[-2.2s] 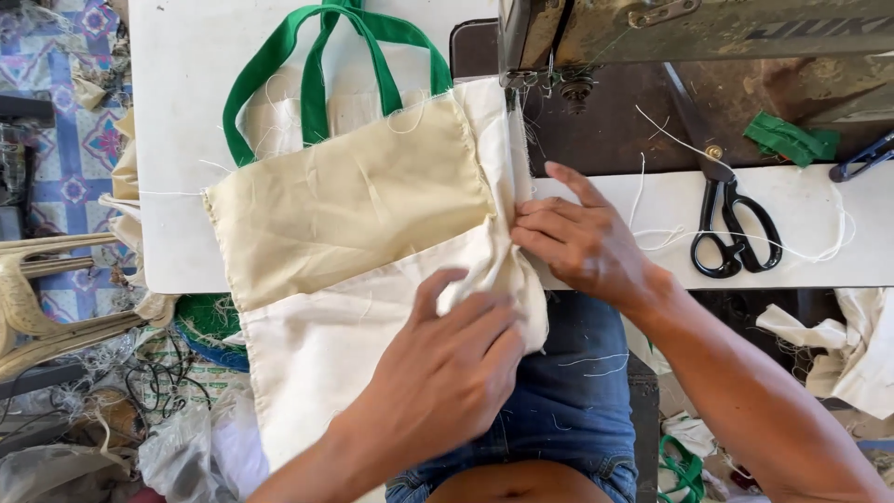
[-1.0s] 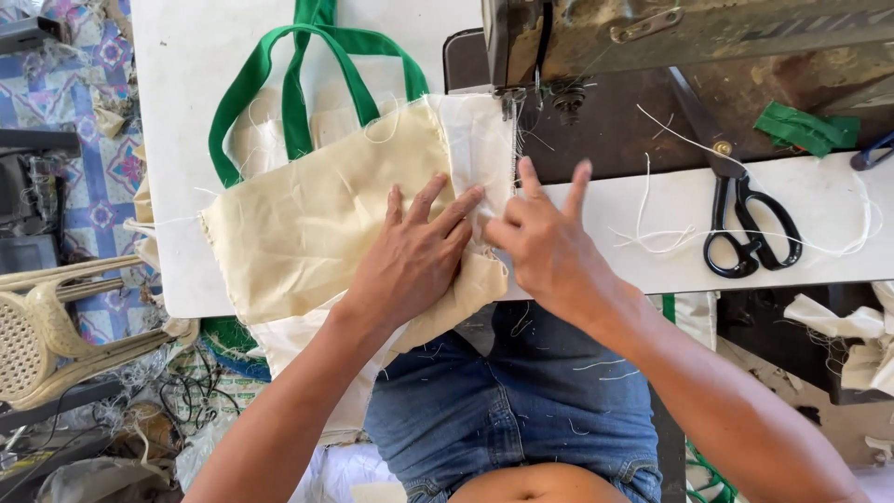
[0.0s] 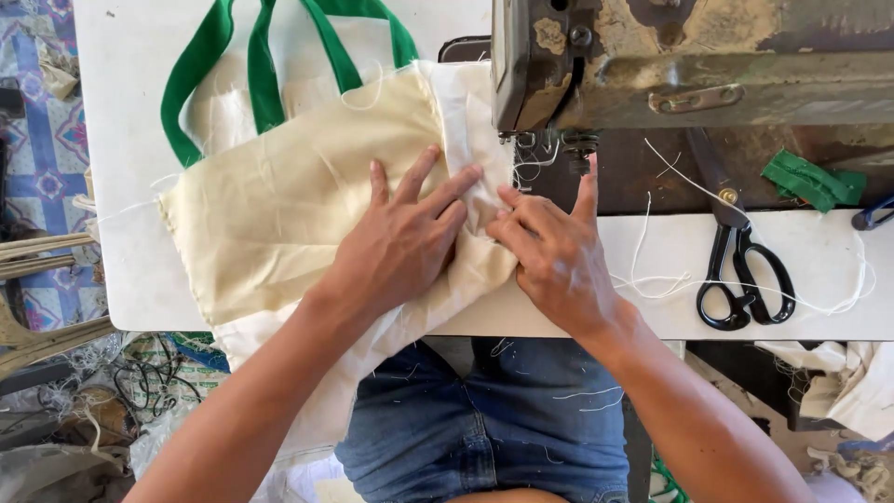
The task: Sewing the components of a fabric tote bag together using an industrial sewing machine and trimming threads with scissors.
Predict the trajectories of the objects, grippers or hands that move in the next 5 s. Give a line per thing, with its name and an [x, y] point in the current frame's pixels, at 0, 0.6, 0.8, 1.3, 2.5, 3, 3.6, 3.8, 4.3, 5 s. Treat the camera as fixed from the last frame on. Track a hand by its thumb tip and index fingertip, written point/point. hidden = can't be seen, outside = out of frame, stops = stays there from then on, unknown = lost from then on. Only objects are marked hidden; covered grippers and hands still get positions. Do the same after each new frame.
cream tote bag with green handles: [335, 231] [326, 192] [322, 201] [325, 245] [321, 219] [311, 200] [325, 201] [327, 199] [333, 201] [338, 202]
left hand: [448, 224]/[448, 211] [435, 180]/[438, 166] [435, 292]/[434, 295] [493, 389]/[486, 385] [480, 374]/[467, 374] [480, 343]/[471, 341] [486, 345]/[475, 346] [486, 347]/[475, 346] [489, 345]/[477, 346] [495, 346]/[482, 351]
right hand: [493, 223]/[496, 231] [531, 188]/[498, 191] [534, 177]/[504, 190] [497, 195]/[496, 200] [527, 242]/[494, 197] [522, 213]/[497, 172] [525, 211]/[520, 187] [522, 211]/[521, 189] [518, 219]/[519, 190] [508, 238]/[521, 189]

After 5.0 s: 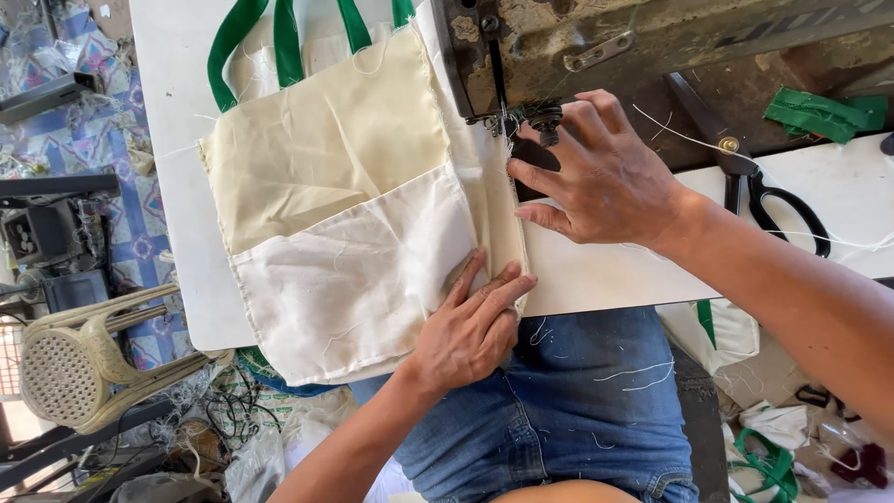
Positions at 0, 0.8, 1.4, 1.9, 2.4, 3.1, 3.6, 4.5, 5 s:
cream tote bag with green handles: [356, 204] [347, 199] [347, 186] [344, 174] [345, 179] [341, 192] [349, 194] [340, 196] [337, 186]
left hand: [514, 317]/[505, 325] [507, 305]/[500, 310] [506, 285]/[503, 286] [505, 272]/[504, 275] [506, 267]/[502, 279] [505, 269]/[491, 283] [507, 268]/[491, 276] [504, 253]/[510, 228] [489, 241]/[507, 214]
right hand: [515, 215]/[517, 166] [520, 214]/[506, 149] [539, 188]/[547, 137] [882, 134]/outside [826, 183]/outside [523, 259]/[511, 240] [497, 257]/[490, 250] [514, 265]/[515, 275] [508, 264]/[506, 263]

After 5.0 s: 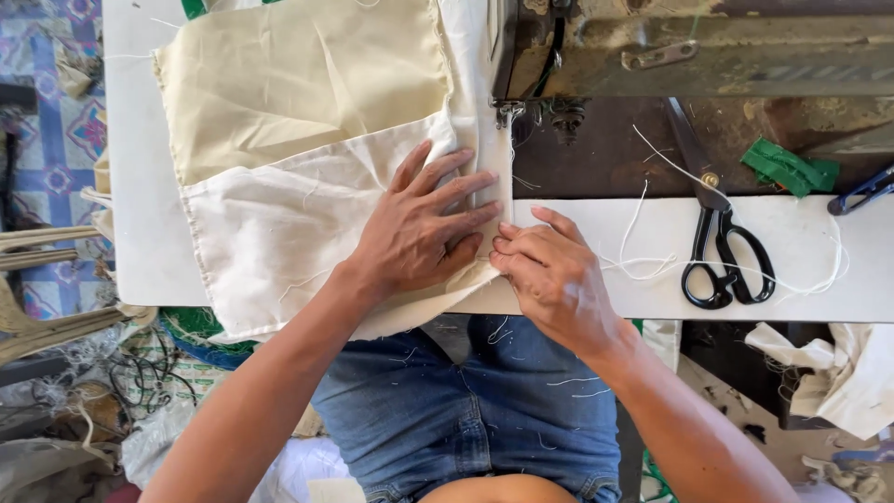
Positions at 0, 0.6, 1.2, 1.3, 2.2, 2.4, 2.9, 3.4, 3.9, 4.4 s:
cream tote bag with green handles: [328, 147] [329, 86] [326, 96] [325, 92] [322, 83] [318, 89] [320, 84] [330, 67] [322, 27] [319, 16]
left hand: [476, 234]/[500, 210] [484, 170]/[501, 149] [489, 173]/[491, 165] [489, 158]/[488, 152] [477, 155]/[471, 177] [477, 151]/[478, 167] [485, 177]/[479, 181] [500, 198]/[484, 186] [489, 197]/[490, 169] [491, 166]/[487, 140]
right hand: [492, 260]/[490, 258] [502, 182]/[497, 202] [496, 179]/[497, 194] [495, 168]/[497, 178] [498, 178]/[512, 152] [499, 174]/[499, 175] [502, 220]/[498, 184] [499, 232]/[501, 190] [514, 217]/[501, 162] [510, 191]/[502, 136]

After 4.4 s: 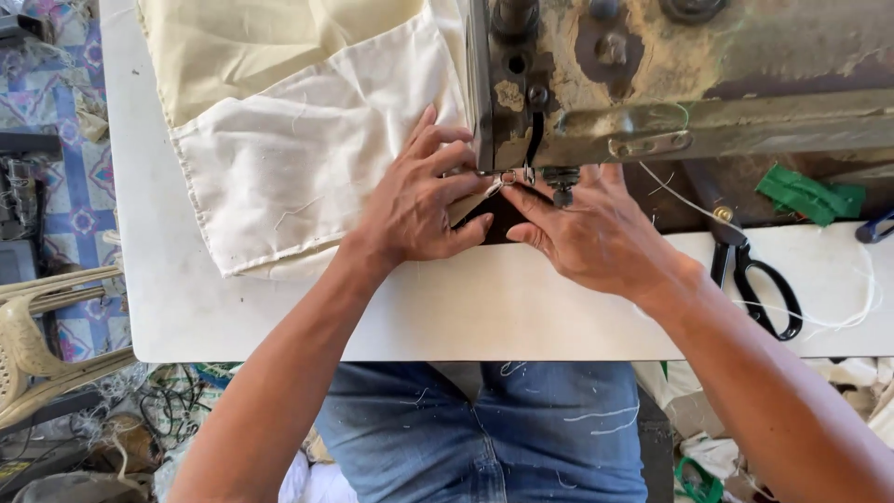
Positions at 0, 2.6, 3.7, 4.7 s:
cream tote bag with green handles: [310, 84] [365, 298] [393, 333] [360, 317]
left hand: [494, 216]/[488, 188] [414, 376]/[322, 307] [327, 237]/[324, 217] [472, 191]/[450, 172]
right hand: [515, 236]/[503, 181] [575, 448]/[560, 418] [580, 349]/[580, 304] [468, 400]/[457, 408]

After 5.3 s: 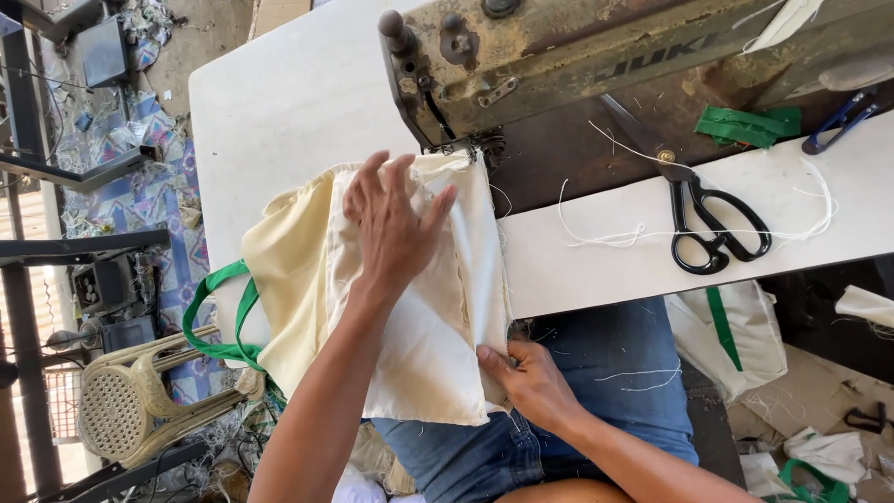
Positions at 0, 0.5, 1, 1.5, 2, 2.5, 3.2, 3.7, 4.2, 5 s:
cream tote bag with green handles: [377, 293] [394, 287] [377, 289] [378, 297] [379, 290] [377, 291] [384, 286] [385, 290] [382, 290] [365, 298]
left hand: [446, 194]/[415, 163] [338, 209]/[323, 196] [462, 216]/[475, 194] [475, 232]/[474, 202] [467, 276]/[469, 253] [485, 273]/[475, 250] [508, 351]/[486, 336] [474, 329]/[469, 336] [465, 336]/[461, 340] [485, 338]/[484, 338]
right hand: [478, 352]/[500, 384] [487, 363]/[506, 386] [494, 350]/[503, 376] [503, 367]/[496, 370] [517, 347]/[529, 331] [512, 348]/[520, 327] [499, 370]/[515, 334] [492, 374]/[505, 346] [517, 350]/[528, 323] [478, 285]/[497, 287]

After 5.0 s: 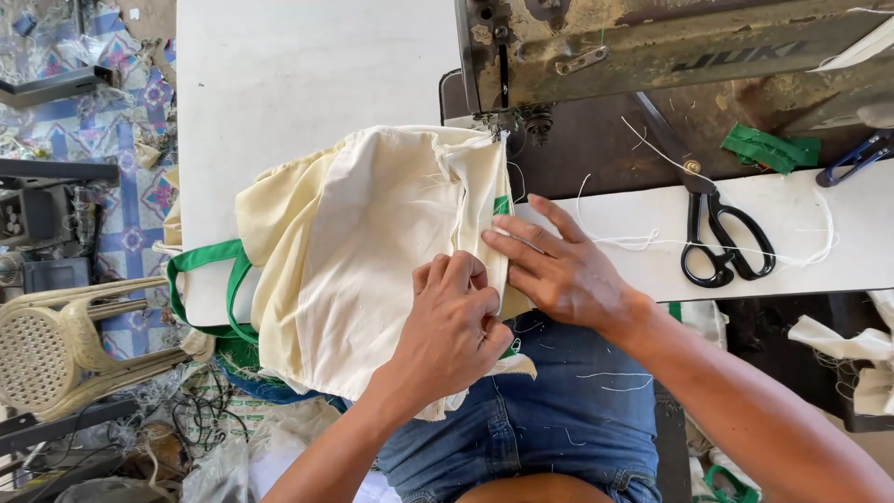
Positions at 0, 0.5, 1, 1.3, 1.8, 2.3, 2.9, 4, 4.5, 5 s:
left hand: [493, 322]/[489, 323] [485, 297]/[485, 258] [493, 257]/[495, 230] [467, 237]/[484, 220] [477, 240]/[497, 196] [489, 208]/[486, 149] [463, 167]/[464, 139] [436, 159]/[442, 145] [455, 165]/[446, 163] [440, 156]/[442, 162]
right hand: [496, 267]/[513, 272] [504, 265]/[511, 271] [513, 276]/[517, 278] [511, 279]/[517, 279] [509, 279]/[517, 278] [502, 275]/[512, 276] [508, 275]/[518, 281] [513, 276]/[517, 279] stops

